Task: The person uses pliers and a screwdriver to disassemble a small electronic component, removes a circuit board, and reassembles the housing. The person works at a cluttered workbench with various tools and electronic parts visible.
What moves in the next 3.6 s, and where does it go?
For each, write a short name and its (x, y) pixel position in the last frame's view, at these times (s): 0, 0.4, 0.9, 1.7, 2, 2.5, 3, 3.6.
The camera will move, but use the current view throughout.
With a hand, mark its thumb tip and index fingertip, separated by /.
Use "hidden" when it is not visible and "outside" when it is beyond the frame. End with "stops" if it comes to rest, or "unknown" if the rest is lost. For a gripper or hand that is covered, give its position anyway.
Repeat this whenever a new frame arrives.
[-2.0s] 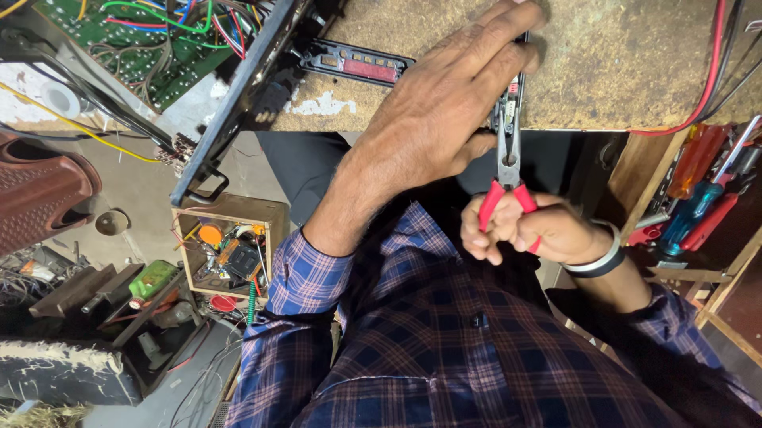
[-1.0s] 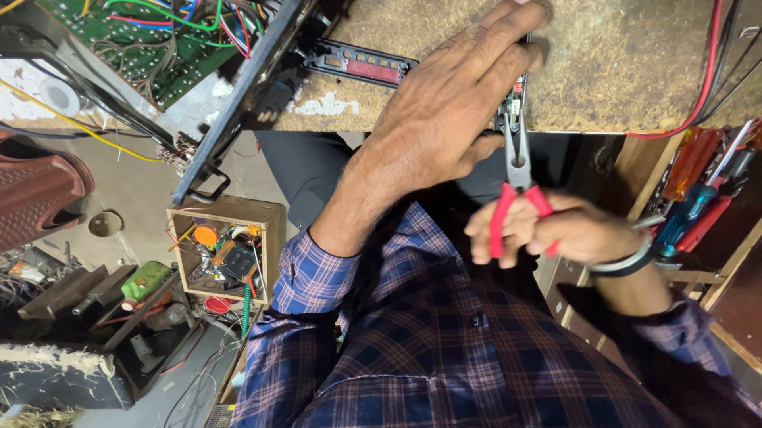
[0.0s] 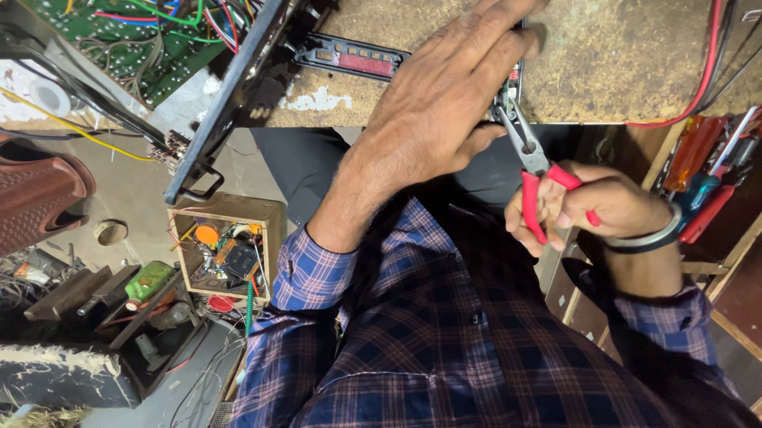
red-handled long-nose pliers: (538, 170) (507, 177) (529, 173) (528, 174) (543, 159) (549, 162) (695, 36) (676, 18)
small black module with green circuit board: (511, 81) (510, 81) (510, 82) (512, 84) (506, 78) (514, 82) (525, 86) (526, 77)
left hand: (504, 133)/(534, 47) (489, 121)/(532, 46) (496, 137)/(530, 49) (503, 125)/(537, 44) (502, 132)/(532, 41) (499, 142)/(538, 47) (519, 137)/(542, 43) (522, 127)/(538, 28)
right hand: (564, 220)/(515, 224) (518, 239)/(477, 236) (563, 227)/(536, 236) (563, 230)/(505, 233) (569, 210)/(521, 212) (572, 208)/(535, 220) (659, 75)/(697, 47) (519, 113)/(541, 106)

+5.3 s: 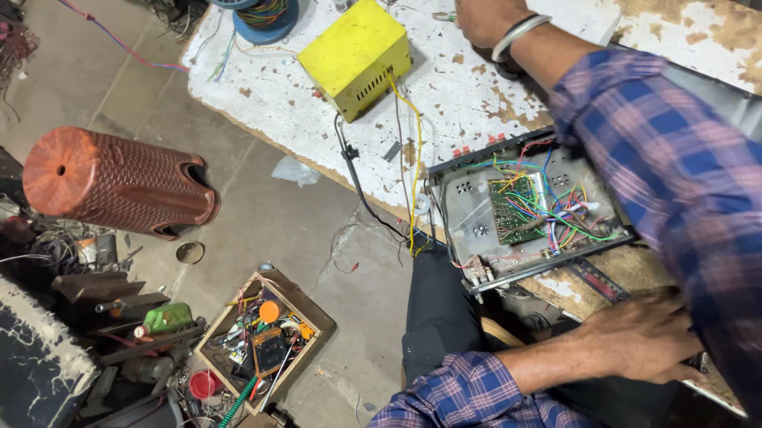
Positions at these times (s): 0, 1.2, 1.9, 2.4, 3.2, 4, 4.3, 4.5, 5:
small green screwdriver: (445, 17) outside (748, 415) (724, 413) (739, 413) (761, 360) (740, 324) stops
small black module with green circuit board: hidden (710, 349) (707, 354) (704, 353) (705, 353) (721, 353) (760, 370) (757, 377) outside
left hand: (688, 381)/(680, 345) (692, 371)/(738, 332) (693, 376)/(734, 333) (692, 375)/(719, 336) (693, 375)/(721, 335) (714, 381)/(747, 336) outside (746, 409)/outside outside
right hand: (450, 15)/(462, 13) (755, 394)/outside (736, 402)/outside (726, 404)/(745, 422) (735, 421)/(761, 413) outside outside outside outside

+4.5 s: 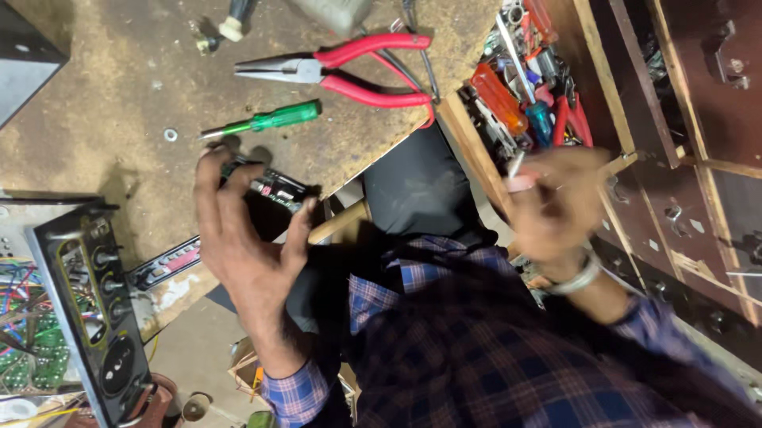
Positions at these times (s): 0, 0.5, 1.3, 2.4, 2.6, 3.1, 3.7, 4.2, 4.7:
red-handled long-nose pliers: (321, 68) (321, 68) (321, 68) (321, 68) (321, 68) (321, 68) (321, 68) (362, 88) (411, 269)
small black module with green circuit board: (269, 185) (280, 167) (280, 157) (273, 166) (273, 169) (258, 200) (248, 213) (257, 236) (244, 338)
wooden tool drawer: (536, 101) (521, 128) (512, 149) (526, 125) stops
left hand: (314, 198)/(258, 169) (329, 183)/(275, 159) (329, 173)/(272, 150) (320, 181)/(266, 160) (318, 183)/(266, 156) (303, 209)/(241, 172) (298, 228)/(259, 205) (315, 232)/(186, 215) (305, 359)/(214, 285)
right hand: (514, 168)/(529, 159) (586, 185)/(566, 183) (593, 212)/(571, 195) (587, 155)/(598, 148) (588, 166)/(601, 140) (537, 169)/(541, 135) (321, 197)/(294, 164) (352, 121)/(344, 83) (412, 327)/(402, 320)

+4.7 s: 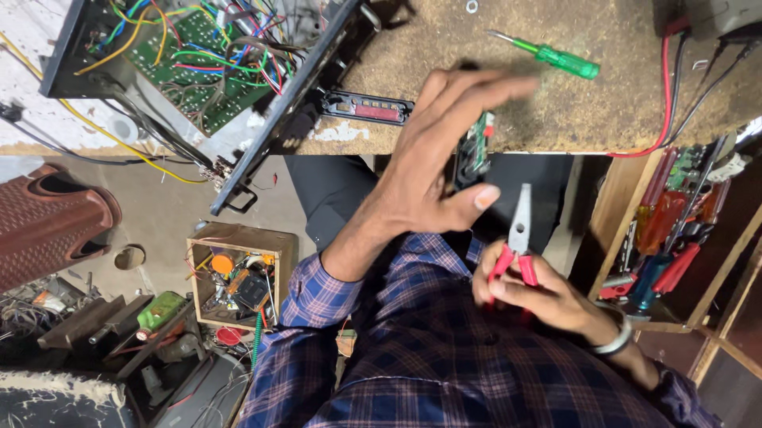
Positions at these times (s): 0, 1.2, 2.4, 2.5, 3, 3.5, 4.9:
small black module with green circuit board: (476, 149) (450, 204) (440, 235) (434, 233) (446, 224) (440, 220) (430, 235)
left hand: (506, 206)/(518, 86) (483, 234)/(436, 154) (472, 261)/(441, 180) (474, 269)/(444, 180) (464, 216)/(438, 168) (465, 224)/(436, 163) (462, 255)/(434, 176)
right hand: (490, 283)/(481, 272) (503, 269)/(496, 229) (500, 260)/(505, 230) (499, 254)/(507, 228) (514, 271)/(510, 233) (511, 259)/(513, 223) (527, 245)/(524, 216)

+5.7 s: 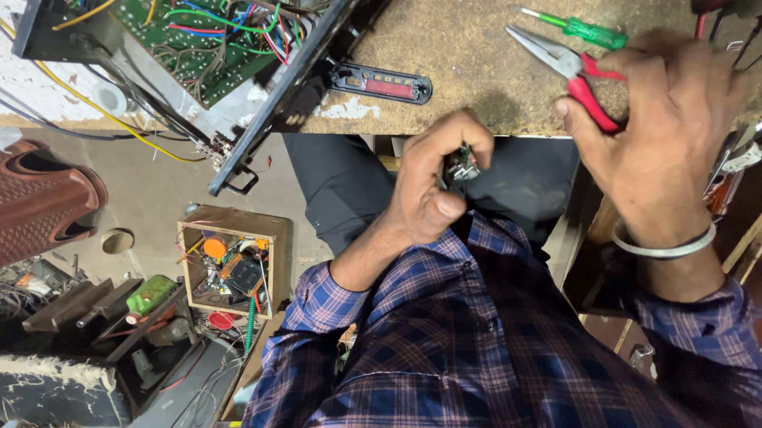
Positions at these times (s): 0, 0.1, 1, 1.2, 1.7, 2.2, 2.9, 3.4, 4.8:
red-handled long-nose pliers: (577, 69) (598, 44) stops
small black module with green circuit board: (460, 165) (472, 170) (488, 164) (507, 154) (497, 163) (494, 166) (497, 140) (492, 146) (423, 113)
tiny black screw: hidden hidden hidden hidden hidden hidden hidden (508, 144) outside
left hand: (440, 210)/(481, 163) (450, 206)/(485, 168) (499, 159)/(472, 180) (499, 143)/(481, 183) (492, 156)/(473, 181) (499, 154)/(481, 175) (486, 134)/(470, 181) (481, 132)/(482, 181) (410, 101)/(450, 101)
right hand: (575, 108)/(617, 86) (553, 136)/(573, 108) (507, 164)/(523, 151) (509, 156)/(526, 144) (510, 171)/(517, 156) (515, 176)/(511, 177) (522, 156)/(513, 137) (515, 154)/(519, 129) (483, 84)/(491, 56)

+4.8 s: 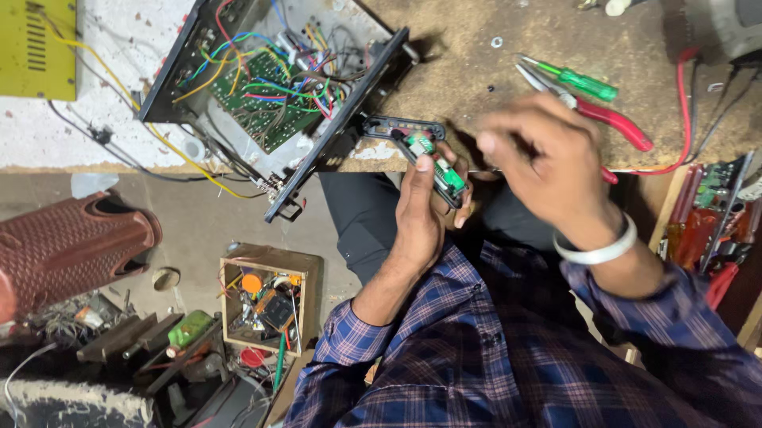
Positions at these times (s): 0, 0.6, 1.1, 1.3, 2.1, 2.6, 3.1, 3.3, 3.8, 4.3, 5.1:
red-handled long-nose pliers: (571, 102) (571, 102) (571, 102) (571, 102) (571, 102) (571, 102) (563, 96) (572, 174) (475, 200) (462, 220) (457, 223)
small black module with green circuit board: (431, 165) (442, 162) (431, 162) (441, 182) (463, 226) (456, 215) (405, 156) (404, 153) (398, 157) (432, 160) (428, 173)
left hand: (420, 156)/(453, 155) (453, 164)/(467, 145) (442, 166)/(452, 140) (469, 190)/(454, 158) (504, 229)/(470, 179) (487, 224)/(462, 168) (392, 154)/(420, 147) (407, 164)/(426, 146) (368, 209)/(415, 119) (431, 191)/(434, 141) (435, 203)/(422, 145)
right hand: (476, 142)/(480, 121) (476, 175)/(480, 167) (475, 177)/(484, 165) (481, 170)/(484, 166) (483, 183)/(488, 180) (479, 178)/(480, 173) (559, 160)/(616, 113) (579, 237)/(558, 228) (472, 240)/(480, 242) (460, 254)/(464, 237) (459, 289)/(446, 246)

